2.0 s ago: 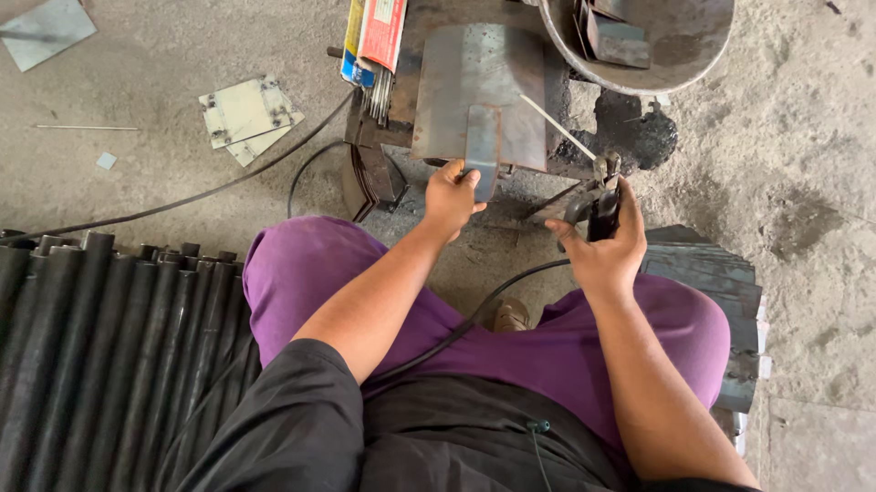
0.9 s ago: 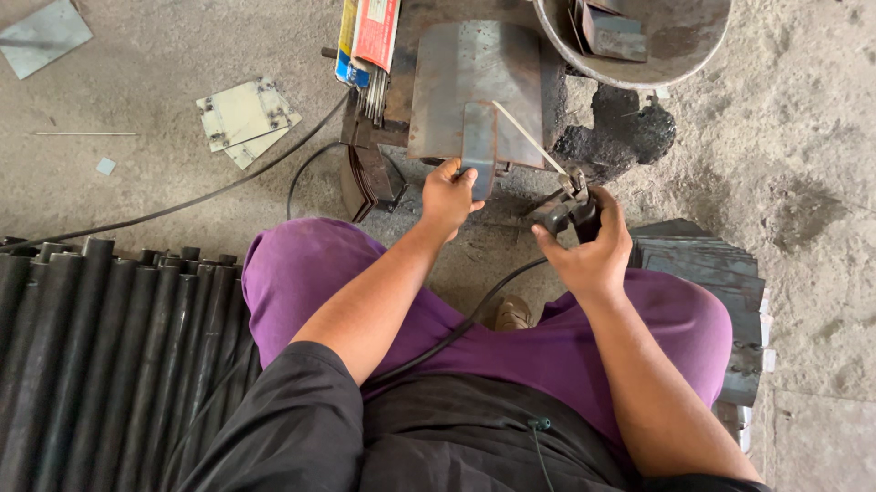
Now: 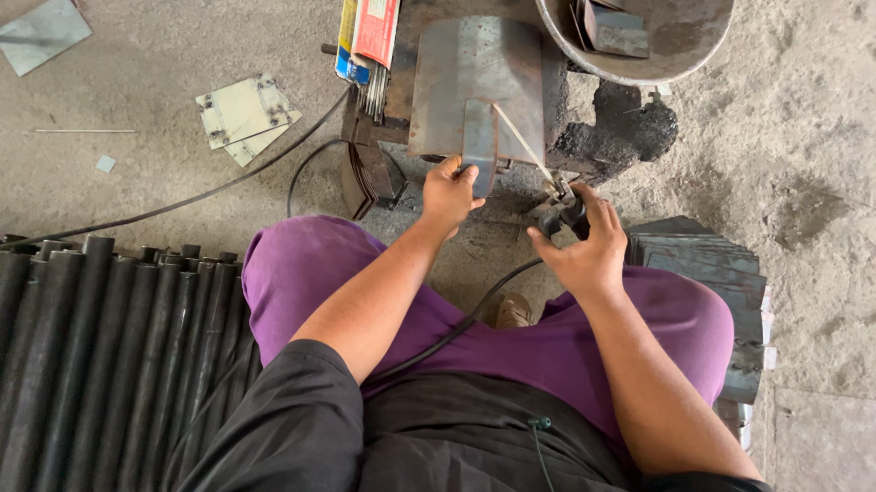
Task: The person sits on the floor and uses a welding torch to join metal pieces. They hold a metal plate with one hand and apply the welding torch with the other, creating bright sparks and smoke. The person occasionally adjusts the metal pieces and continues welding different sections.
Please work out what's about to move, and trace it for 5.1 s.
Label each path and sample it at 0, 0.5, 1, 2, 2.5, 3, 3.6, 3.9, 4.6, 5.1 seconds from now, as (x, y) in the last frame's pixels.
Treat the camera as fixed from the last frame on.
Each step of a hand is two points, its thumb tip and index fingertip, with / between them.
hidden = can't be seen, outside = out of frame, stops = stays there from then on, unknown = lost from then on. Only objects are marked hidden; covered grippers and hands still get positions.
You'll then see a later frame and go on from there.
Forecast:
black welding electrode holder with rod: (569, 209) (570, 209) (574, 208) (590, 202) (603, 204) (617, 198) (659, 191) (670, 189) (718, 192) (728, 230)
right hand: (535, 232)/(575, 185) (538, 231)/(577, 185) (539, 229)/(581, 183) (550, 220)/(601, 178) (561, 220)/(621, 178) (577, 213)/(632, 176) (613, 205)/(681, 174) (621, 201)/(689, 175) (674, 200)/(694, 202) (749, 200)/(740, 207)

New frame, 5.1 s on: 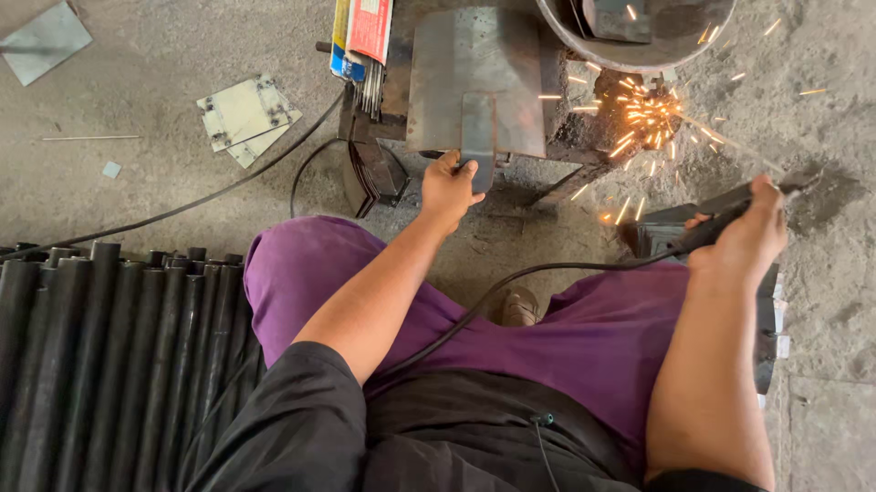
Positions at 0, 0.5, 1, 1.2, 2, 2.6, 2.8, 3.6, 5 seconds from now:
black welding electrode holder with rod: (739, 212) (734, 194) (730, 177) (730, 176) (728, 178) (695, 176) (744, 194) (707, 178) (766, 203)
right hand: (760, 180)/(751, 187) (639, 193)/(675, 185) (678, 185)/(715, 175) (680, 187)/(706, 184) (681, 179)/(719, 171) (648, 191)/(686, 180) (717, 175)/(743, 176) (658, 188)/(691, 182) (726, 191)/(781, 192)

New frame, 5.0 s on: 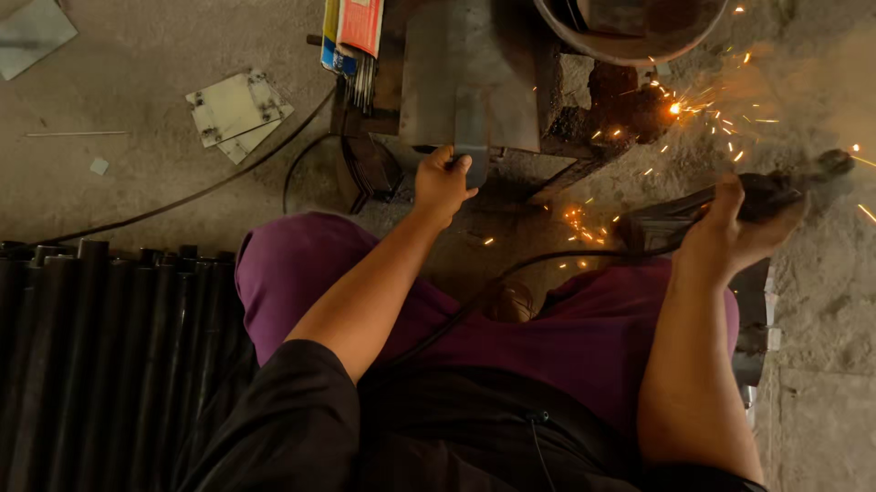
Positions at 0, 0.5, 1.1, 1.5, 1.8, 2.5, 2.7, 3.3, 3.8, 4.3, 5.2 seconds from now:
black welding electrode holder with rod: (773, 195) (606, 185) (601, 175) (599, 172) (599, 172) (603, 168) (604, 170) (608, 164) (610, 163) (611, 164) (649, 171)
right hand: (732, 184)/(788, 185) (562, 196)/(600, 177) (555, 191)/(590, 171) (556, 189)/(592, 162) (556, 188)/(590, 163) (562, 185)/(588, 170) (562, 188)/(587, 175) (564, 184)/(590, 168) (570, 183)/(591, 168) (579, 177)/(596, 171) (644, 159)/(647, 157)

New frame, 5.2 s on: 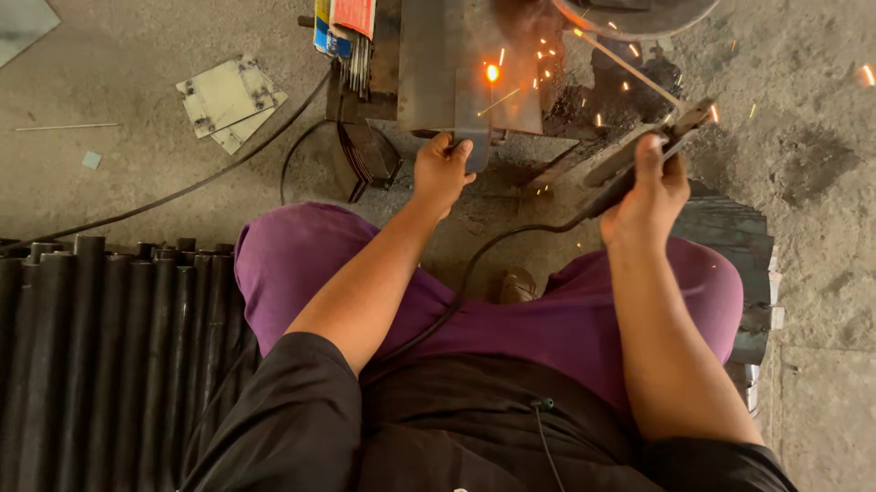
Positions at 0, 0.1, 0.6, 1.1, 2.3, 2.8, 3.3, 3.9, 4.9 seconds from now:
black welding electrode holder with rod: (649, 157) (657, 156) (487, 230) (434, 235) (411, 229) (420, 229) (412, 226) (420, 219) (429, 209)
narrow bent metal strip: (472, 122) (472, 120) (487, 121) (497, 119) (502, 121) hidden hidden hidden hidden
curved gray metal plate: (468, 63) (468, 63) (468, 63) (470, 57) (469, 63) (486, 66) (469, 66) (470, 65) hidden
left hand: (470, 142)/(471, 146) (469, 147)/(469, 152) (477, 160)/(480, 167) (480, 161)/(486, 169) (485, 162)/(494, 174) (497, 168)/(500, 178) (483, 160)/(486, 136) (486, 160)/(493, 156) (475, 154)/(476, 164)
right hand: (644, 145)/(647, 143) (657, 146)/(653, 144) (475, 246)/(501, 193) (425, 260)/(441, 210) (410, 253)/(420, 211) (417, 253)/(429, 207) (409, 250)/(421, 202) (416, 248)/(435, 200) (443, 229)/(451, 201)

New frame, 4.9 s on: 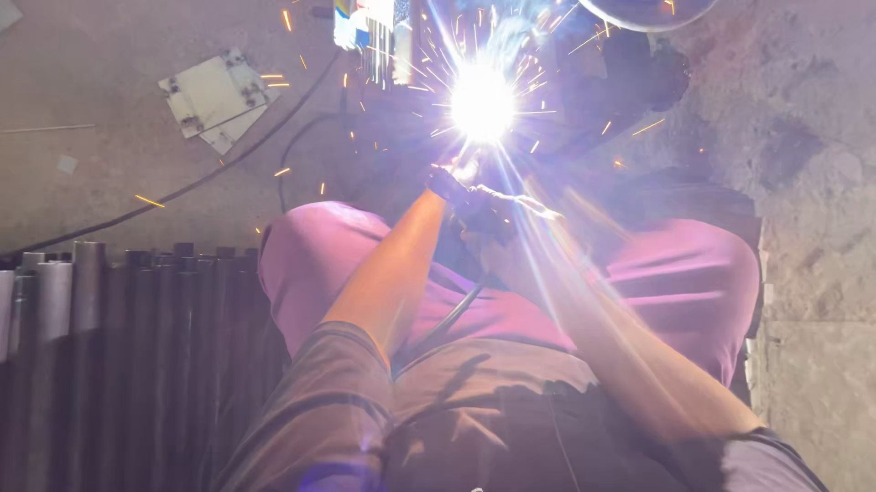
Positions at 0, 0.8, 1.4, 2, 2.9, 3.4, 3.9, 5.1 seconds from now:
black welding electrode holder with rod: (474, 205) (659, 171) (649, 176) (658, 179) (658, 171) (647, 172) (641, 170) (655, 168)
left hand: (491, 152)/(489, 162) (502, 172)/(470, 188) (506, 172)/(471, 180) (503, 178)/(464, 183) (506, 174)/(471, 187) (507, 175)/(468, 183) (508, 175)/(470, 183) (497, 177)/(470, 154)
right hand: (489, 224)/(495, 197) (631, 193)/(648, 169) (624, 197)/(640, 172) (634, 199)/(648, 168) (635, 192)/(647, 165) (622, 189)/(633, 169) (617, 188)/(632, 165) (629, 188)/(644, 163)

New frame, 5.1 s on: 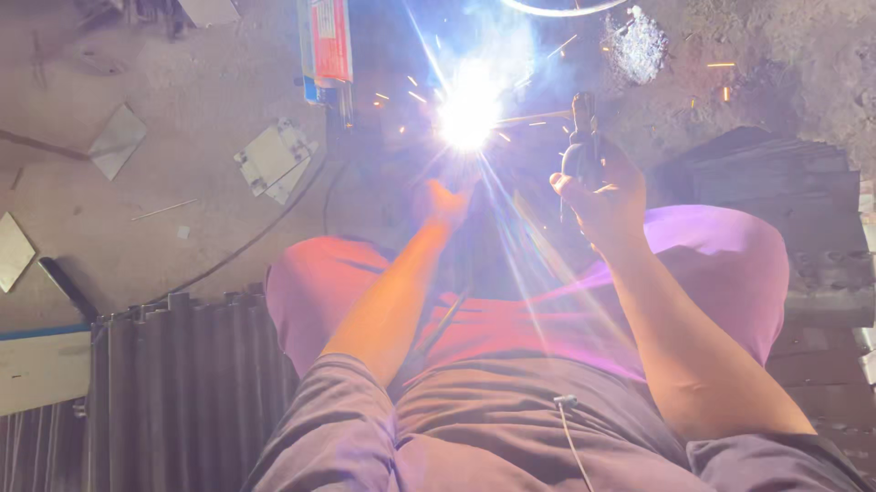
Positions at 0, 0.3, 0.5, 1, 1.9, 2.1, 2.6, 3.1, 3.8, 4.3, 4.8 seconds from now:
black welding electrode holder with rod: (583, 148) (582, 147) (602, 135) (404, 211) (380, 186) (388, 181) (398, 183) (386, 179) (386, 177) (380, 186) (388, 193)
narrow bent metal strip: (458, 140) (459, 141) (457, 130) (466, 121) hidden hidden hidden hidden hidden (481, 119) (475, 127)
left hand: (480, 180)/(455, 162) (481, 178)/(454, 166) (474, 178)/(455, 174) (473, 211)/(475, 181) (473, 196)/(486, 186) (468, 187)/(482, 177) (477, 202)/(481, 195) (477, 200)/(487, 194) (485, 205)/(491, 195) (487, 197)/(489, 187) (487, 195)/(489, 184)
right hand: (558, 176)/(571, 144) (558, 176)/(570, 151) (579, 157)/(591, 135) (419, 233)/(419, 196) (397, 212)/(389, 174) (405, 206)/(399, 170) (408, 204)/(403, 167) (403, 204)/(395, 166) (403, 207)/(400, 167) (399, 214)/(394, 178) (402, 220)/(401, 183)

